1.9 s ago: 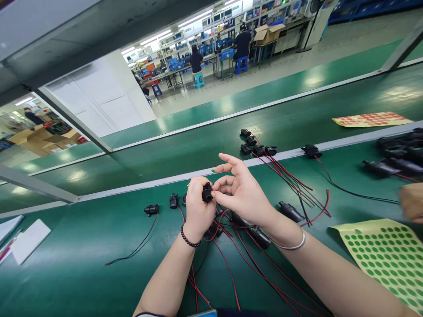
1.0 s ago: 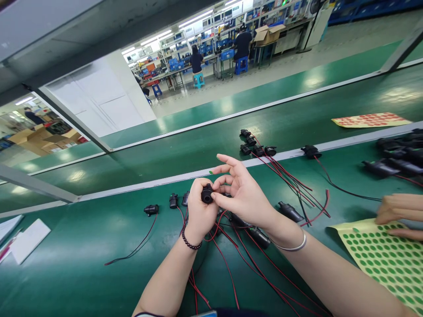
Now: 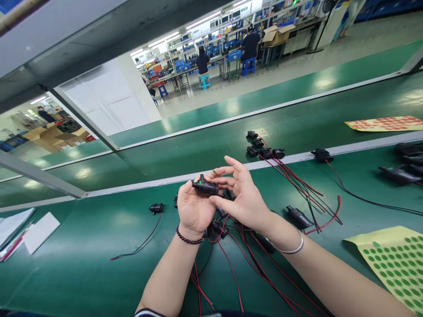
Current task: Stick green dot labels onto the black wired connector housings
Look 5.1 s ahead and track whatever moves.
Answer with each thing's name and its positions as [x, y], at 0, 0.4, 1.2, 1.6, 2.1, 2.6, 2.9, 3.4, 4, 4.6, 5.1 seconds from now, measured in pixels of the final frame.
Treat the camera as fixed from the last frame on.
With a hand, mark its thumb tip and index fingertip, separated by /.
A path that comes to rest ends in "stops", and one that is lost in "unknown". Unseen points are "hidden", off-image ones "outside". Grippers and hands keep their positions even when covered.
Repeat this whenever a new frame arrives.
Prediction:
black wired connector housing: [207, 187] [213, 184] [216, 184] [216, 185] [215, 184] [215, 184] [216, 184] [217, 181] [220, 183] [223, 187] [222, 188]
green dot label: [207, 184] [205, 183] hidden hidden [204, 183] [204, 182] [205, 181] [207, 180] [220, 189] [222, 194] [222, 194]
left hand: [191, 177]/[205, 181] [202, 179]/[207, 175] [206, 178]/[207, 176] [207, 179]/[209, 174] [204, 182]/[208, 174] [207, 181]/[209, 173] [208, 181]/[209, 173] [210, 181]/[208, 165] [223, 195]/[216, 170] [226, 192]/[221, 170] [225, 192]/[221, 174]
right hand: [212, 196]/[222, 156] [218, 191]/[239, 153] [221, 191]/[243, 151] [223, 191]/[248, 160] [222, 190]/[248, 158] [221, 189]/[249, 163] [221, 190]/[249, 166] [221, 188]/[253, 152] [222, 188]/[259, 155] [222, 190]/[259, 157] [221, 190]/[257, 160]

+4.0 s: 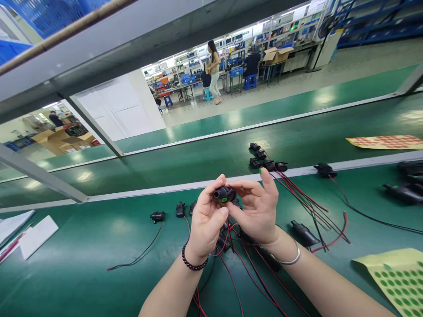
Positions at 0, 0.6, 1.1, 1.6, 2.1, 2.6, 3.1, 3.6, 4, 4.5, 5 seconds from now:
black wired connector housing: [225, 194] [227, 198] [227, 199] stops
green dot label: [224, 200] [227, 205] [226, 205] [225, 205] [224, 205] [226, 207] [228, 208] [228, 208] [228, 208] [228, 208] [227, 204]
left hand: [228, 206]/[221, 180] [230, 203]/[225, 181] [229, 204]/[225, 185] [227, 205]/[225, 188] [225, 205]/[225, 187] [230, 205]/[225, 187] [227, 206]/[227, 187] stops
right hand: [226, 199]/[263, 169] [226, 200]/[263, 171] [225, 201]/[261, 173] [224, 203]/[259, 176] [223, 202]/[261, 173] [223, 202]/[261, 173] [223, 202]/[262, 174] [223, 203]/[262, 176] [223, 204]/[263, 173] [222, 204]/[268, 172] [222, 205]/[267, 166]

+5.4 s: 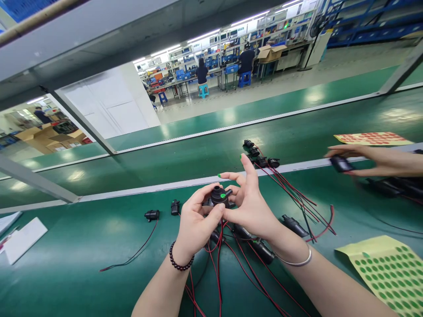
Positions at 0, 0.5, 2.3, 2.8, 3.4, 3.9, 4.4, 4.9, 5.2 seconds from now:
black wired connector housing: [219, 196] [188, 198] hidden [173, 211] hidden hidden hidden hidden hidden
black wired connector housing: [251, 158] [251, 158] [240, 158] [202, 187] [197, 203] [187, 193] [194, 197] [197, 199] [199, 202]
green dot label: [219, 175] [228, 166] hidden [215, 168] hidden hidden hidden [205, 202] [205, 202]
left hand: [225, 204]/[221, 186] [189, 196]/[191, 186] [190, 189]/[188, 178] [212, 189]/[203, 179] [210, 194]/[200, 194] [206, 187]/[193, 188] [212, 192]/[198, 190] [207, 194]/[199, 192] [208, 195]/[200, 195]
right hand: [215, 206]/[241, 154] [227, 185]/[243, 148] [237, 161]/[257, 136] [219, 184]/[233, 146] [214, 190]/[217, 163] [214, 189]/[218, 164] [216, 186]/[228, 170] [206, 198]/[216, 179] [206, 199]/[216, 181]

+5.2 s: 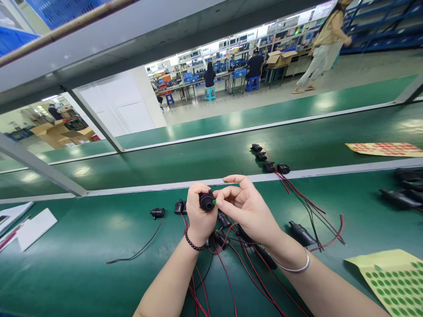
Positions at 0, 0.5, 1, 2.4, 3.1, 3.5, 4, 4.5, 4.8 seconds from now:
black wired connector housing: [207, 202] [207, 202] [208, 203] [208, 207] [209, 210] [209, 210] [204, 201] [204, 198] [219, 193]
green dot label: [214, 202] [214, 204] [214, 205] hidden [216, 212] [211, 207] [207, 203] [204, 196] hidden
left hand: [216, 195]/[209, 195] [214, 196]/[209, 195] [214, 195]/[209, 197] [214, 198]/[211, 200] [214, 200]/[212, 203] [214, 200]/[213, 204] [223, 197]/[207, 196] [220, 201]/[206, 186] [205, 193]/[209, 178]
right hand: [216, 199]/[225, 182] [217, 201]/[224, 184] [217, 202]/[224, 183] [216, 206]/[222, 186] [216, 211]/[221, 189] [216, 210]/[221, 188] [217, 201]/[224, 182] [213, 207]/[213, 182] [226, 198]/[231, 171]

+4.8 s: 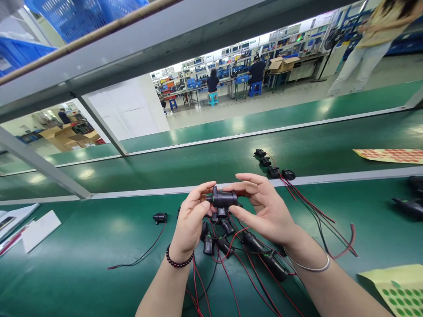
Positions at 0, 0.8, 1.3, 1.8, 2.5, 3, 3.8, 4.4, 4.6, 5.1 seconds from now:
left hand: [209, 199]/[213, 184] [212, 195]/[213, 186] [213, 196]/[214, 188] [210, 197]/[212, 185] [211, 197]/[214, 183] [210, 197]/[213, 184] [217, 203]/[208, 180] [232, 209]/[216, 184] [236, 210]/[227, 190] [232, 210]/[228, 189]
right hand: [230, 204]/[236, 177] [230, 206]/[235, 179] [230, 206]/[236, 179] [229, 207]/[236, 180] [229, 205]/[236, 179] [228, 208]/[237, 181] [225, 205]/[232, 180] [223, 206]/[240, 178] stops

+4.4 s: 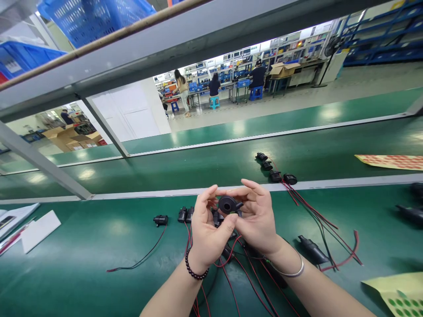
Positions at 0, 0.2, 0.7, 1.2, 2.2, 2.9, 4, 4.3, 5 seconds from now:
left hand: [234, 213]/[218, 187] [238, 214]/[229, 193] [234, 213]/[230, 192] [232, 212]/[228, 191] [229, 210]/[228, 194] [228, 209]/[226, 192] [230, 211]/[227, 194] [227, 210]/[227, 193] [228, 209]/[225, 191]

